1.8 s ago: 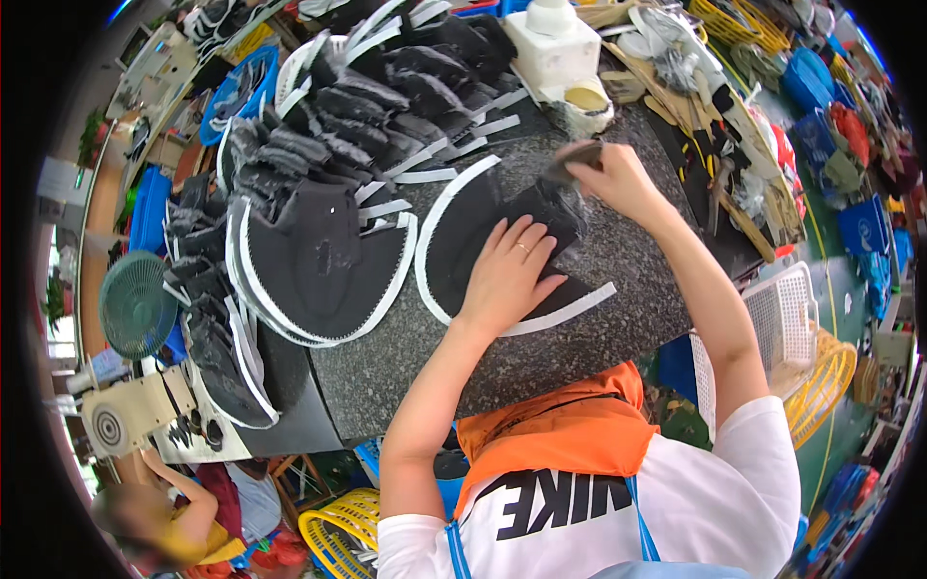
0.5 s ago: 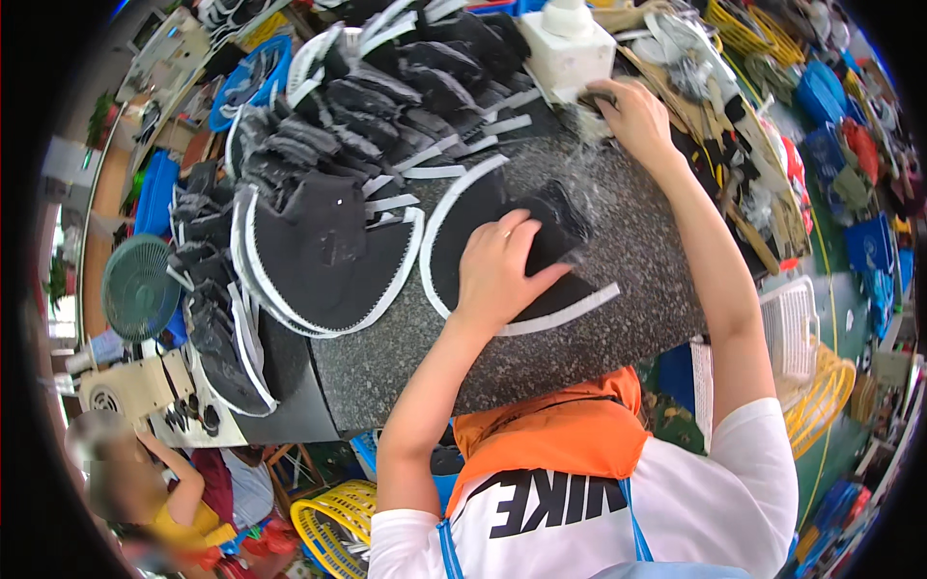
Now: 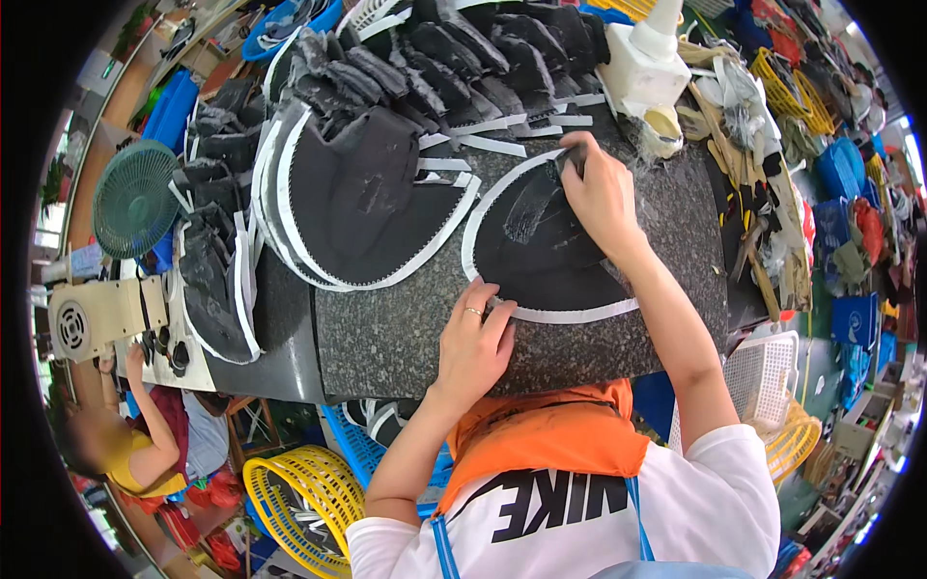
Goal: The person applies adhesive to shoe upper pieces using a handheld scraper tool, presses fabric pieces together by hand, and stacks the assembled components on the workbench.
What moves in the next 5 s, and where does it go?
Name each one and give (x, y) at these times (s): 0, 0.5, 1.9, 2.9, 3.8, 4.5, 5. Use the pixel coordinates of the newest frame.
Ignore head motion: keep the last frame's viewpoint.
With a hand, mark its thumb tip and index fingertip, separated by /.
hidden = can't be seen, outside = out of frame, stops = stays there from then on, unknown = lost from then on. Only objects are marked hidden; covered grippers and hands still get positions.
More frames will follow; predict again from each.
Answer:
dark handheld glue scraper: (574, 156) (685, 123) (538, 234) (680, 104) (675, 114) stops
black shoe upper with white trim: (543, 243) (544, 248) (546, 258) (216, 310) (199, 283) stops
black shoe upper with white trim: (362, 203) (362, 203) (362, 203) (362, 203) (389, 209) (381, 239) (479, 314)
left hand: (513, 326)/(507, 303) (506, 304)/(455, 237) (485, 249)/(492, 218) (264, 349)/(221, 365) (391, 166)/(361, 127) (355, 189)/(346, 174) (497, 218)/(495, 197)
right hand: (561, 171)/(556, 158) (674, 133)/(671, 122) (551, 250)/(532, 242) (681, 101)/(697, 104) (411, 151)/(400, 121) (393, 170)/(393, 148) (515, 264)/(522, 218)

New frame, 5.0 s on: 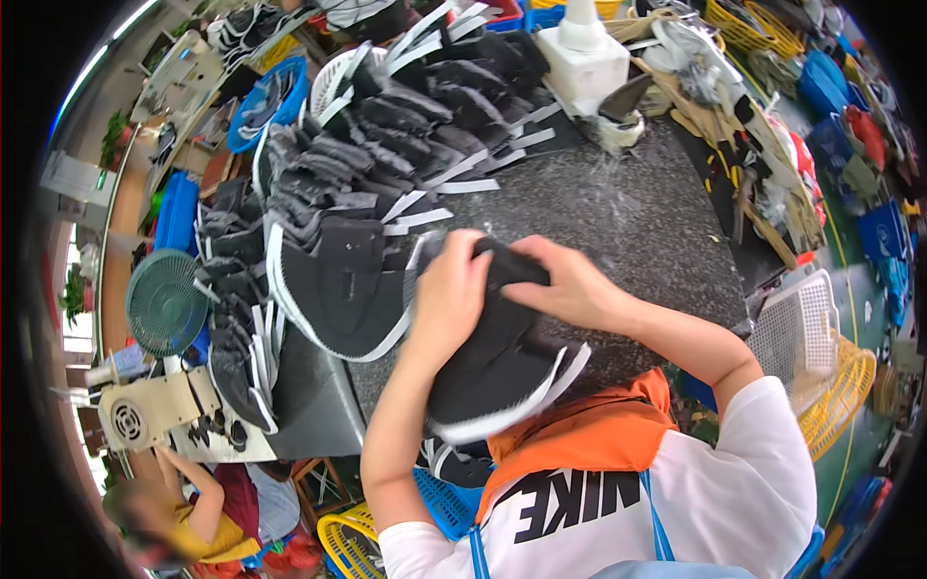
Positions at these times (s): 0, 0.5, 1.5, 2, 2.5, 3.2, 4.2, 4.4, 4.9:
dark handheld glue scraper: (624, 98) (632, 103) (636, 204) (630, 173) (649, 151) (622, 181) (539, 311) (520, 338) (633, 136)
black shoe upper with white trim: (492, 347) (546, 257) (538, 258) (538, 258) (538, 258) (538, 258) (538, 258) (538, 258) (548, 260)
left hand: (485, 259)/(478, 240) (600, 260)/(608, 230) (594, 279)/(589, 244) (597, 280)/(575, 250) (595, 270)/(576, 241) (594, 297)/(573, 245) (530, 341)/(511, 318) (522, 335)/(457, 301) (488, 263)/(471, 237)
right hand: (512, 296)/(510, 251) (623, 108)/(632, 92) (630, 223)/(623, 211) (613, 177)/(612, 163) (652, 158)/(642, 139) (610, 194)/(606, 181) (526, 223)/(513, 213) (542, 319)/(523, 312) (631, 146)/(619, 132)

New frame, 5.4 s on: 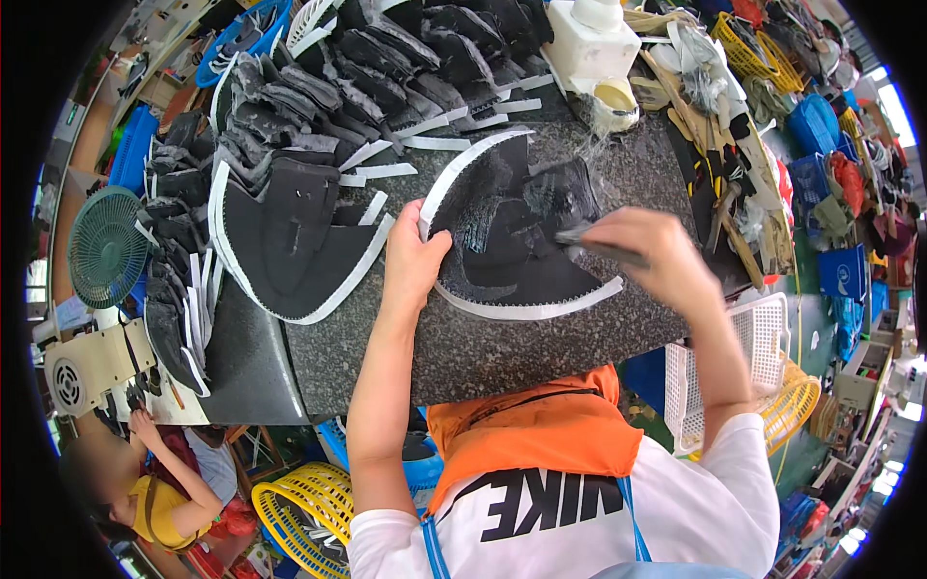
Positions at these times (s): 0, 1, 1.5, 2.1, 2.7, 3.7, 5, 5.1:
dark handheld glue scraper: (601, 249) (646, 106) (658, 83) (656, 103) (609, 210) (631, 94) (585, 162) (543, 192)
black shoe upper with white trim: (510, 236) (487, 227) (180, 371) (178, 341) stops
left hand: (446, 232)/(442, 202) (432, 289)/(420, 248) (186, 404)/(174, 396) (535, 276)/(550, 239) (563, 274)/(564, 232) (576, 261)/(567, 225) (459, 266)/(444, 224) (462, 266)/(453, 222)
right hand: (605, 256)/(581, 232) (634, 104)/(656, 107) (656, 75)/(665, 76) (656, 103)/(655, 79) (613, 208)/(601, 191) (639, 102)/(635, 88) (590, 164)/(580, 148) (552, 201)/(535, 187)

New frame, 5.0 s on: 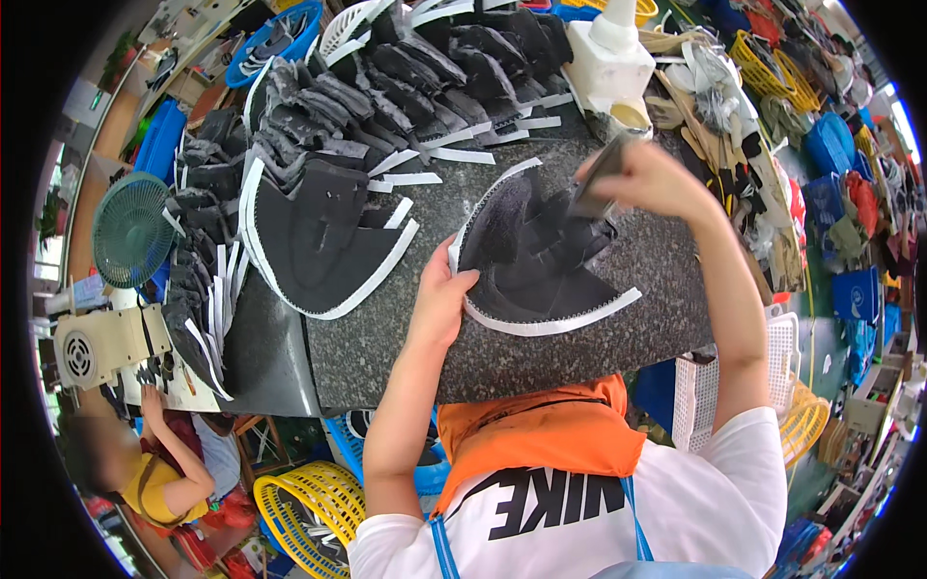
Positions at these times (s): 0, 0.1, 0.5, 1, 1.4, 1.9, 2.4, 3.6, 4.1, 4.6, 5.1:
dark handheld glue scraper: (600, 177) (559, 203) (569, 334) (539, 180) (674, 115) (655, 96) (648, 102) (620, 162) (657, 215) (618, 147) (662, 144)
black shoe upper with white trim: (530, 261) (537, 254) (537, 254) (540, 244) (370, 300) (202, 359) (198, 335) stops
black shoe upper with white trim: (324, 240) (324, 240) (324, 240) (324, 240) (324, 240) (324, 240) (329, 232) (513, 244) stops
left hand: (477, 271)/(465, 231) (480, 271)/(473, 230) (480, 270)/(477, 227) (474, 250)/(475, 212) (328, 360)/(296, 328) (216, 391)/(205, 389) (341, 181)/(309, 150) (576, 279)/(587, 234) (575, 279)/(572, 234) (571, 279)/(555, 236) (572, 269)/(554, 237)
right hand: (604, 179)/(595, 164) (568, 212)/(552, 199) (588, 320)/(567, 295) (556, 189)/(540, 175) (673, 114)/(683, 116) (652, 95)/(660, 92) (647, 102)/(663, 103) (615, 163)/(607, 153) (638, 220)/(632, 209) (607, 152)/(601, 133) (651, 147)/(648, 134)

